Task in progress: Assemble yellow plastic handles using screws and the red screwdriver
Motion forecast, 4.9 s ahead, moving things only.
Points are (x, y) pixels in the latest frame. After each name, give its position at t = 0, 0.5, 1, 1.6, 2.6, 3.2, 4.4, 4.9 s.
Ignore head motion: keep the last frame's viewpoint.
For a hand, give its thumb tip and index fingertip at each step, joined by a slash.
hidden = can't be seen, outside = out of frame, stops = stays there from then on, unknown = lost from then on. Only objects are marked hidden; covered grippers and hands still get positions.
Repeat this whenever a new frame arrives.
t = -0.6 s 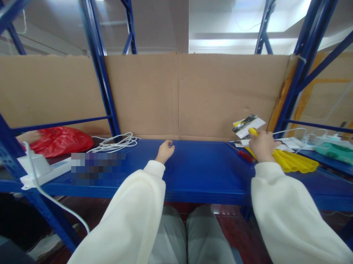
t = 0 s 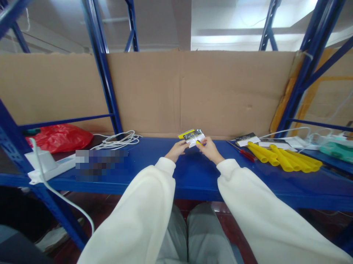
yellow plastic T-shaped scraper handle: (196, 141) (194, 147) (180, 141) (174, 148) (181, 151) (182, 152) (181, 156) (179, 157)
black and white cardboard sleeve: (195, 137) (192, 140) (192, 146) (208, 146) (209, 143) (211, 141) stops
red screwdriver: (243, 153) (243, 153) (243, 153) (243, 153) (243, 153) (243, 153) (243, 153) (236, 147)
left hand: (192, 142)/(192, 141) (193, 140)/(194, 141) (172, 130)/(179, 134) (168, 138)/(170, 136) (179, 140)/(180, 139) (181, 141)/(183, 140) (186, 144)/(185, 141) (184, 145)/(186, 143)
right hand: (196, 145)/(199, 141) (191, 147)/(195, 137) (197, 137)/(201, 144) (215, 144)/(217, 140) (210, 144)/(209, 144) (212, 143)/(212, 143) (229, 140)/(232, 138) (236, 148)/(237, 146)

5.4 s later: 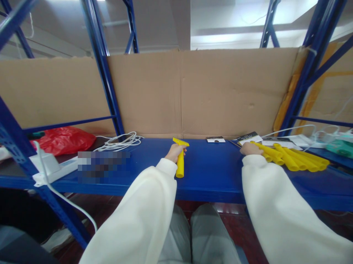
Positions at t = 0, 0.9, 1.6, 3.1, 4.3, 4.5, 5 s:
red screwdriver: (240, 147) (227, 136) (221, 144) (218, 145) (218, 148) stops
left hand: (187, 146)/(188, 145) (185, 147)/(187, 146) (185, 147)/(186, 147) (186, 151)/(186, 151) (186, 156)/(187, 156) stops
right hand: (243, 149)/(243, 145) (226, 138)/(222, 135) (221, 146)/(217, 144) (219, 144)/(217, 145) (220, 148)/(219, 147) stops

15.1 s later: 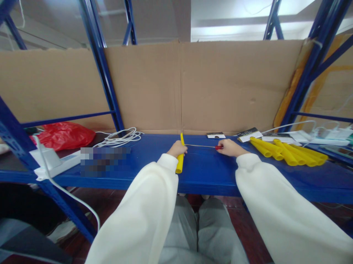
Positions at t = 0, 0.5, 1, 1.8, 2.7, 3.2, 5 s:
right hand: (218, 149)/(218, 150) (220, 149)/(218, 149) (219, 151)/(216, 149) (209, 146)/(206, 145) (191, 144)/(187, 145) (192, 143)/(189, 144) (226, 141)/(222, 140)

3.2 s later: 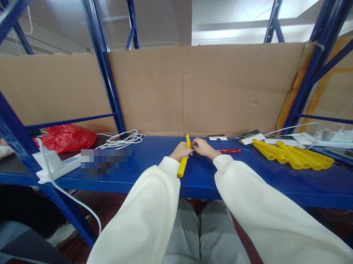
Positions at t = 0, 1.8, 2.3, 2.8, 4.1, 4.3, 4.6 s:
left hand: (189, 152)/(193, 154) (188, 154)/(189, 154) (187, 153)/(189, 154) (188, 154)/(189, 153) (187, 151)/(185, 145) (186, 149)/(181, 143) (186, 148)/(180, 143)
right hand: (193, 145)/(190, 146) (228, 143)/(223, 142) (225, 144)/(221, 147) (221, 143)/(216, 142) (232, 142)/(224, 141) unknown

